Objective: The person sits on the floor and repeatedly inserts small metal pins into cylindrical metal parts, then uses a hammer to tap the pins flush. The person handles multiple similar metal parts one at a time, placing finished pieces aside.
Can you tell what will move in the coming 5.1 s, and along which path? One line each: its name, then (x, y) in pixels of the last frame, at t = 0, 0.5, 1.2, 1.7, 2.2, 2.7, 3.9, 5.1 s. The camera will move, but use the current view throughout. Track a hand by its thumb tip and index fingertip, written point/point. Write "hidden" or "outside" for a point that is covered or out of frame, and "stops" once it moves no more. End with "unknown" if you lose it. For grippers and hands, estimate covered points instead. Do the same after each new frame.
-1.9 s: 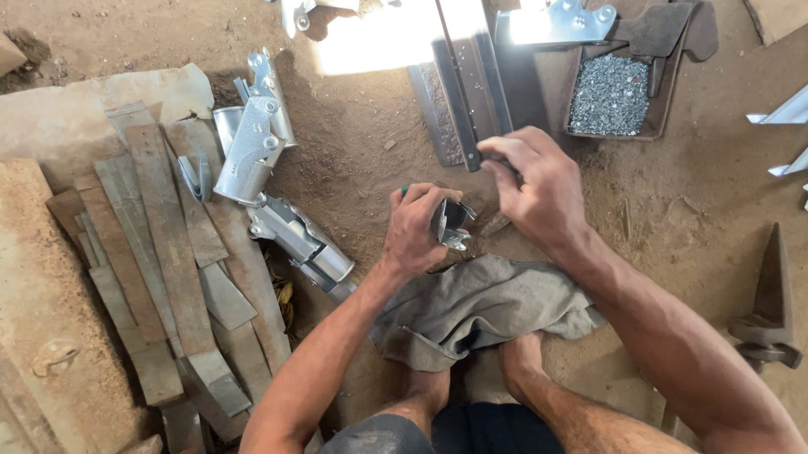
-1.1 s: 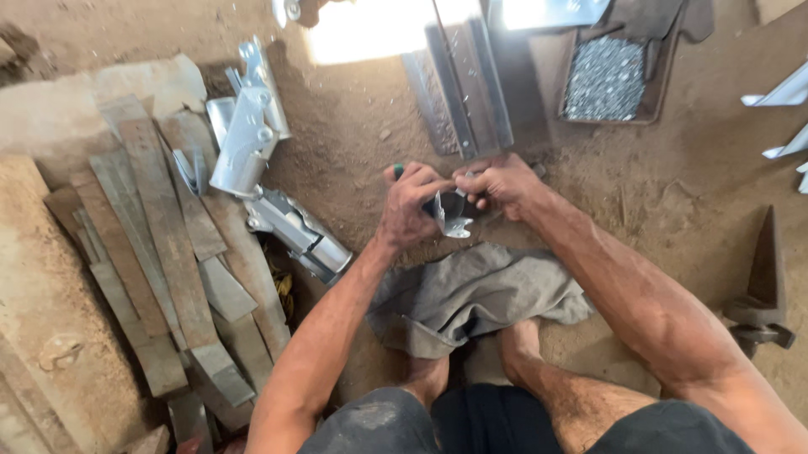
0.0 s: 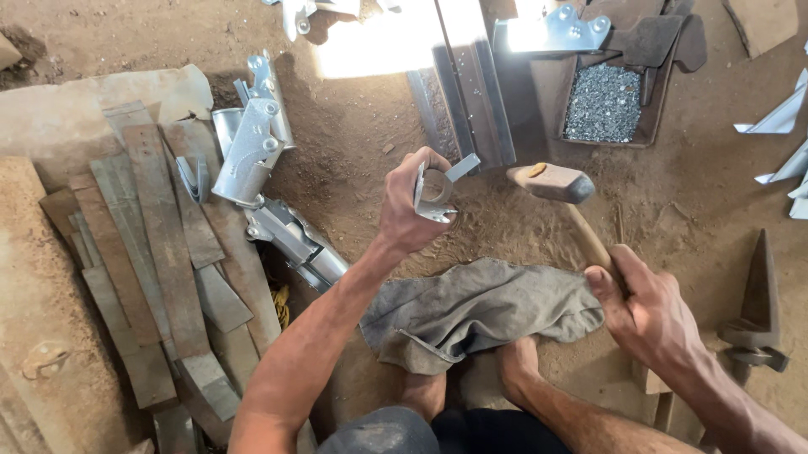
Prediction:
wooden-handled hammer: (574, 217) (570, 237) (578, 247) (547, 220) (534, 205) (548, 217) (541, 214) (570, 266)
cylindrical silver metal part: (249, 154) (249, 154) (249, 154) (249, 154) (249, 154) (249, 154) (249, 154) (311, 163)
left hand: (451, 204)/(446, 178) (446, 200)/(442, 176) (446, 204)/(442, 174) (443, 200)/(441, 170) (444, 200)/(441, 170) (443, 200)/(441, 168) (441, 208)/(448, 172) (250, 174)/(275, 121)
right hand: (592, 273)/(603, 276) (575, 260)/(582, 264) (563, 259)/(581, 261) (567, 258)/(581, 256) (568, 257)/(581, 263) (564, 259)/(581, 269) (566, 257)/(578, 255) (480, 187)/(485, 182)

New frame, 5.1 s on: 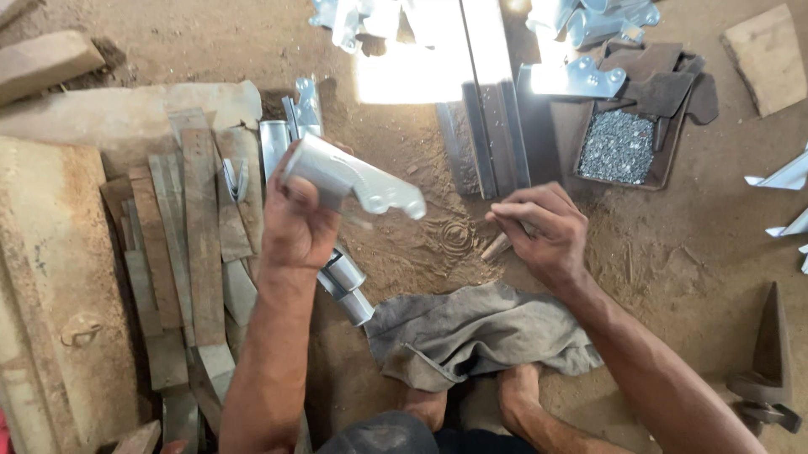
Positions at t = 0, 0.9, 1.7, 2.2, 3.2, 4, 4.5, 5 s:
wooden-handled hammer: (500, 246) (500, 246) (500, 246) (500, 246) (541, 263) (549, 245) (633, 334) (551, 246)
cylindrical silver metal part: (347, 177) (485, 317) (479, 279) (478, 280) (470, 243) (471, 223) stops
left hand: (297, 180)/(321, 138) (470, 265)/(489, 256) (452, 255)/(481, 234) (472, 267)/(485, 239) (473, 250)/(471, 204) (476, 225)/(470, 181) stops
right hand: (495, 214)/(500, 209) (496, 308)/(493, 290) (492, 277)/(490, 257) (491, 277)/(490, 256) (561, 297)/(577, 273) (575, 302)/(598, 311) (598, 310)/(604, 309) (586, 304)/(607, 308)

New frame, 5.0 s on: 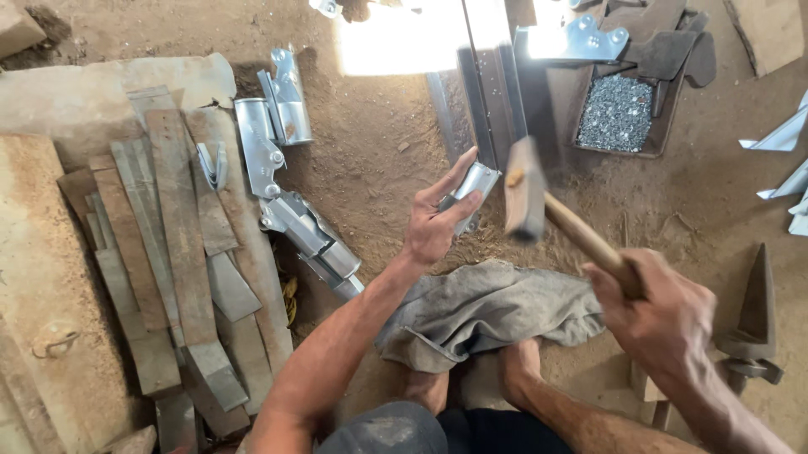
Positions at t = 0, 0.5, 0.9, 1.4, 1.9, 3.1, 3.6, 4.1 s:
wooden-handled hammer: (561, 217) (624, 278) (573, 233) (573, 233) (573, 233) (573, 233) (554, 236) (598, 219)
cylindrical silver metal part: (472, 193) (473, 190) (462, 198) (431, 236) (461, 207) (455, 223) (444, 177) (451, 194)
left hand: (475, 199)/(470, 156) (479, 194)/(472, 147) (462, 203)/(451, 159) (443, 234)/(428, 210) (453, 220)/(458, 179) (470, 228)/(474, 193) (457, 189)/(456, 159) (468, 208)/(466, 178)
right hand: (590, 274)/(609, 276) (683, 317)/(674, 289) (605, 221)/(606, 216) (627, 120)/(636, 120) (491, 171)/(493, 164) (462, 191)/(459, 187) (569, 276)/(583, 259) (604, 287)/(617, 284)

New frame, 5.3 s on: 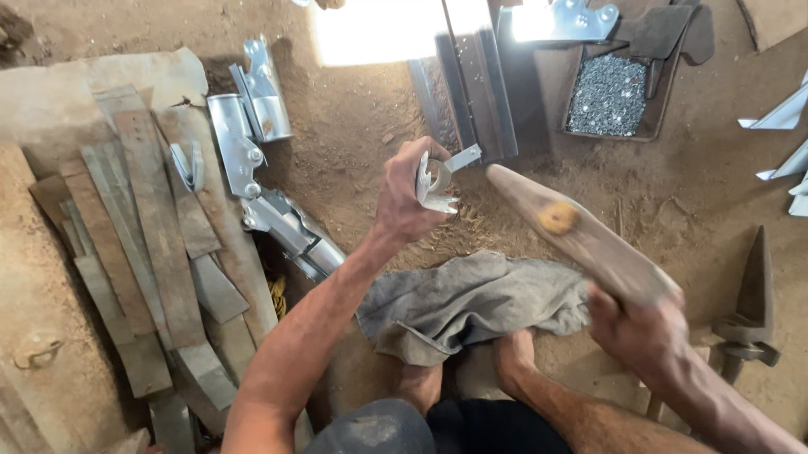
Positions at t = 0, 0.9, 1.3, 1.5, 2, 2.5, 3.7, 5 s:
wooden-handled hammer: (587, 246) (570, 216) (538, 170) (588, 232) (582, 244) stops
cylindrical silver metal part: (437, 182) (438, 173) (448, 148) (452, 146) (462, 275) (398, 189) (370, 4) (370, 4)
cylindrical silver metal part: (264, 95) (264, 95) (264, 95) (264, 95) (264, 95) (264, 95) (347, 203) (446, 255)
left hand: (446, 195)/(442, 168) (462, 188)/(453, 161) (474, 169)/(476, 127) (477, 170)/(477, 137) (491, 278)/(475, 245) (426, 213)/(413, 174) (315, 184)/(335, 141) (458, 253)/(438, 196)
right hand: (587, 268)/(593, 252) (591, 265)/(604, 274) (568, 236)/(591, 248) (592, 271)/(609, 272) (473, 253)/(478, 254) (593, 129)/(611, 118) (469, 180)/(477, 173) (472, 198)/(484, 174)

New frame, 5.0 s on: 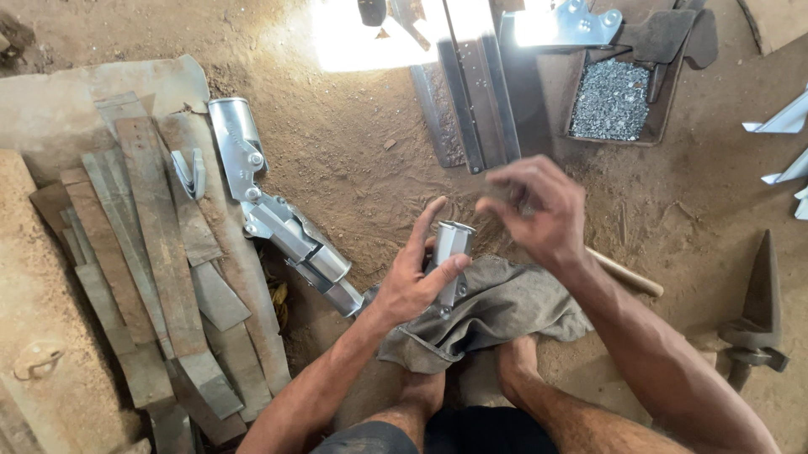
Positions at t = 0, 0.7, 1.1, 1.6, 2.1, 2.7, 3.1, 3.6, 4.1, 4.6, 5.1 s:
wooden-handled hammer: (596, 259) (596, 259) (596, 259) (596, 259) (547, 243) (580, 245) (581, 244) (592, 239) (555, 204) (611, 224) (540, 205)
cylindrical silver metal part: (449, 261) (476, 268) (470, 257) (467, 248) (465, 205) (460, 201) (459, 198) (459, 197) (457, 196) (460, 195) (455, 189)
left hand: (462, 260)/(441, 202) (459, 250)/(476, 213) (441, 238)/(473, 211) (473, 257)/(468, 207) (469, 207)/(456, 156) (466, 201)/(454, 152) (467, 201)/(455, 151) (467, 200)/(457, 149) stops
right hand: (476, 205)/(488, 180) (486, 262)/(488, 249) (480, 250)/(484, 238) (498, 245)/(498, 219) (581, 281)/(595, 268) (602, 303)/(614, 299) (589, 283)/(608, 289) (597, 275)/(609, 265) (590, 282)/(607, 293) (609, 281)/(630, 281) (580, 274)/(601, 278)

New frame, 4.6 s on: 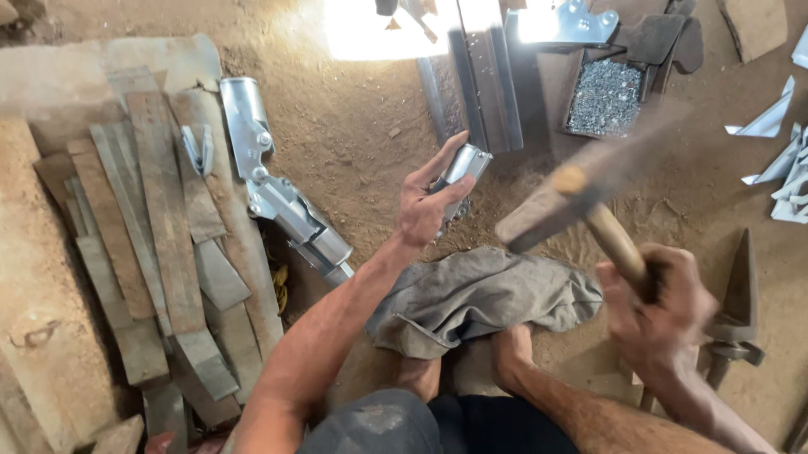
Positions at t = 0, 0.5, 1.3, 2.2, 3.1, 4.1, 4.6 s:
wooden-handled hammer: (600, 221) (532, 204) (482, 221) (482, 221) hidden (551, 214) (539, 207)
cylindrical silver metal part: (462, 179) (458, 174) hidden (423, 206) (428, 209) (423, 176) (422, 172)
left hand: (467, 183)/(459, 136) (469, 181)/(461, 133) (499, 181)/(484, 137) (429, 217)/(431, 185) (440, 208)/(442, 180) (440, 187)/(436, 162) (435, 185)/(434, 159)
right hand: (600, 263)/(620, 263) (572, 260)/(592, 265) (611, 103)/(614, 91) (466, 155)/(473, 142) (427, 177)/(426, 177) (562, 265)/(568, 265) (552, 246)/(571, 239)

